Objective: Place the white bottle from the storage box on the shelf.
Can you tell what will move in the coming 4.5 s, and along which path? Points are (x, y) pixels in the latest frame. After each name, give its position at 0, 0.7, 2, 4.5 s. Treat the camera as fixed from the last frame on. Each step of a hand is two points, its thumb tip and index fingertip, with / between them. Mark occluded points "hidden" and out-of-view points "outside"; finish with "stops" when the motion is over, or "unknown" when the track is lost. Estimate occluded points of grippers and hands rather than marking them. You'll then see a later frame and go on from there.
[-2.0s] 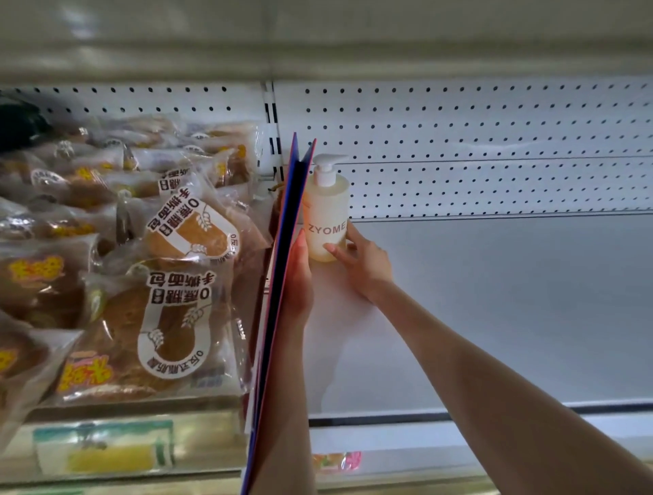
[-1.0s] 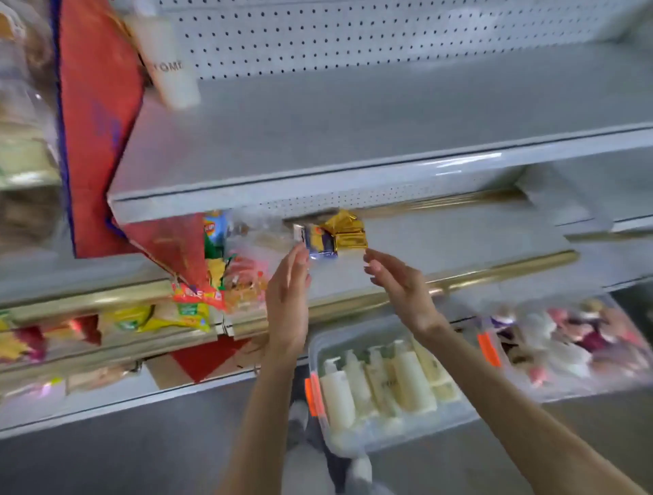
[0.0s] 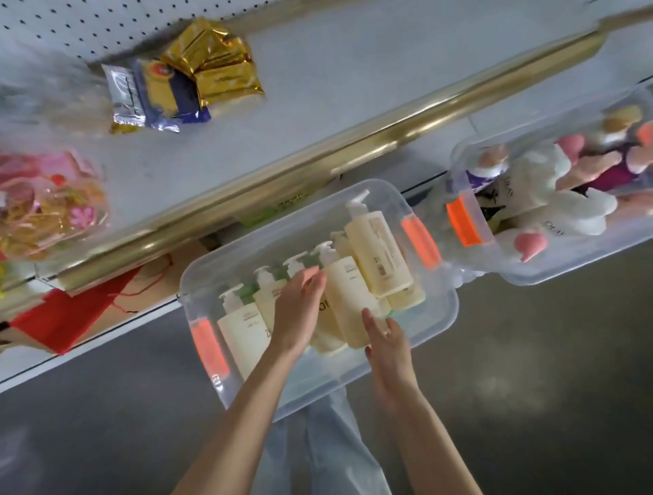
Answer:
white ZYOME pump bottle: (350, 296) (319, 316) hidden hidden
left hand: (323, 268)/(324, 265) (309, 286)/(287, 276) unknown
right hand: (364, 308)/(370, 311) (338, 334)/(362, 314) unknown

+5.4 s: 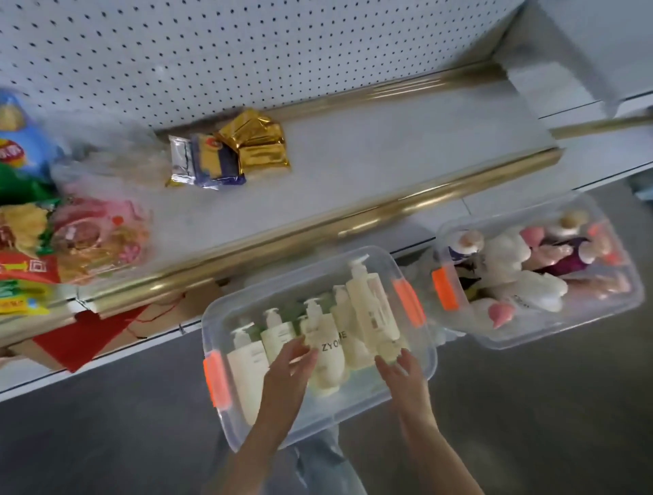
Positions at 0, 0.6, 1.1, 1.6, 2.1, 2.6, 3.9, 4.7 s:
white ZYOME pump bottle: (372, 304) (373, 304) (346, 320) (140, 296) hidden hidden hidden hidden
left hand: (316, 350)/(314, 336) (355, 314)/(357, 307) (329, 315)/(334, 308) (115, 309)/(150, 254) unknown
right hand: (370, 358)/(387, 349) (361, 331)/(390, 309) (352, 349)/(344, 343) (116, 348)/(175, 302) unknown

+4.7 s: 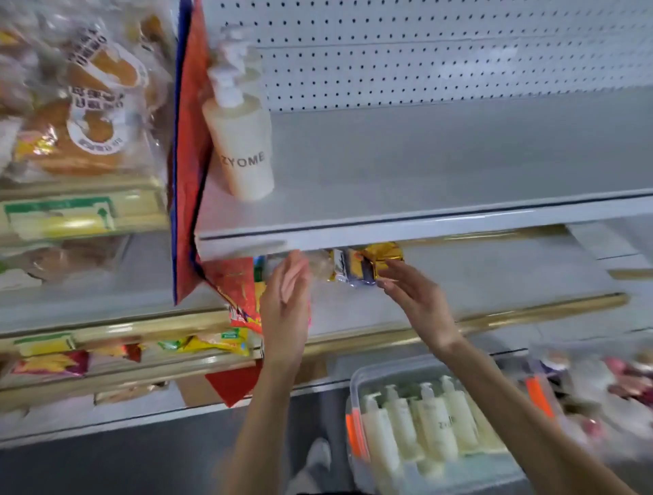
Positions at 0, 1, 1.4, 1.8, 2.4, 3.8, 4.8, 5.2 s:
white ZYOME pump bottle: (438, 427) (438, 427) (448, 427) (465, 417) (544, 342) (308, 112) (295, 84) (291, 93)
left hand: (308, 268)/(308, 251) (437, 394)/(423, 388) (443, 405)/(431, 401) (459, 398)/(444, 392) (541, 334)/(523, 290) (276, 173)/(230, 145) (274, 174)/(240, 147) (274, 169)/(224, 136)
right hand: (384, 289)/(383, 267) (448, 443)/(443, 449) (444, 439)/(439, 441) (468, 439)/(462, 436) (509, 388)/(492, 345) (300, 154)/(315, 125) (289, 118)/(301, 105) (311, 133)/(328, 115)

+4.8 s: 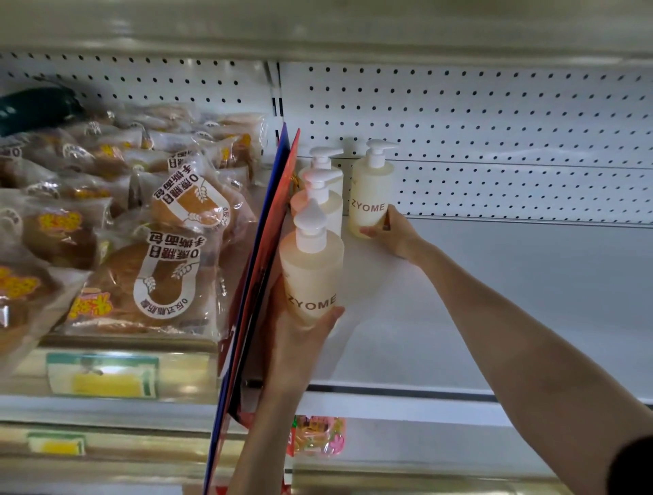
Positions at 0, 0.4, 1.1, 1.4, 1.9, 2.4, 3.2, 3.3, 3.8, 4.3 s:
white ZYOME pump bottle: outside outside outside outside outside outside outside outside outside (463, 378)
left hand: (341, 312)/(309, 280) (344, 310)/(294, 264) outside outside outside outside outside outside outside (411, 353)/(369, 316)
right hand: (359, 230)/(373, 214) (384, 258)/(403, 235) outside outside outside outside outside outside outside (429, 431)/(439, 383)

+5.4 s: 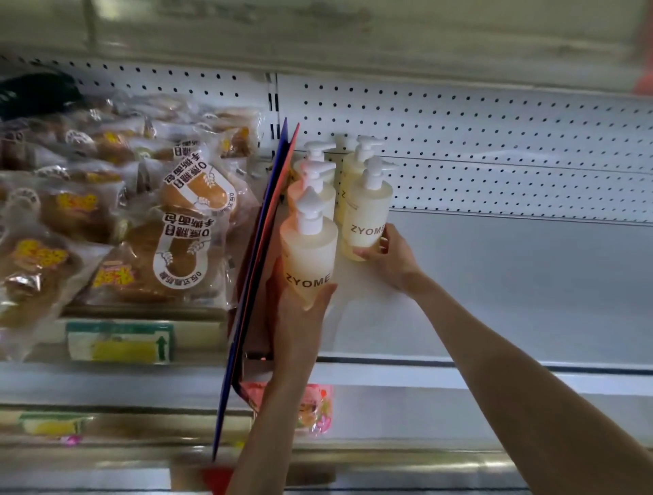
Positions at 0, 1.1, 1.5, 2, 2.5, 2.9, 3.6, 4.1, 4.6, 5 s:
left hand: (335, 285)/(286, 256) (339, 278)/(292, 259) (334, 282)/(291, 262) (337, 281)/(304, 269) (336, 279)/(300, 265) (334, 282)/(302, 274) (335, 281)/(291, 272) (336, 269)/(280, 258) (447, 424)/(397, 387) outside
right hand: (354, 249)/(371, 226) (371, 134)/(373, 128) (354, 145)/(357, 142) (358, 144)/(355, 137) (356, 141)/(352, 138) (381, 191)/(384, 175) (349, 248)/(368, 222) (359, 255)/(381, 232) (498, 408)/(493, 372) outside

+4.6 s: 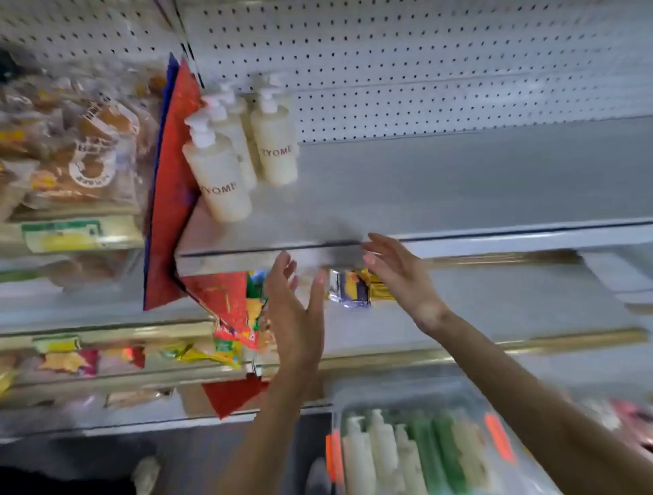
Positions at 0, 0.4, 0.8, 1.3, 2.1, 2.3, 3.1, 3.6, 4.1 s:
white ZYOME pump bottle: (385, 449) (385, 449) (385, 449) (385, 449) (388, 458) (394, 455) (471, 377) (425, 307) (304, 212)
left hand: (319, 272)/(286, 254) (406, 435)/(394, 421) (381, 447)/(369, 438) (393, 418)/(384, 402) (396, 423)/(383, 413) (402, 424)/(391, 407) (498, 357)/(469, 306) (459, 260)/(439, 163) (233, 183)/(223, 158)
right hand: (363, 259)/(365, 237) (486, 464)/(480, 462) outside (394, 472)/(393, 472) (393, 460)/(388, 462) (401, 460)/(394, 459) (471, 412)/(465, 389) (423, 371)/(391, 303) (297, 262)/(307, 220)

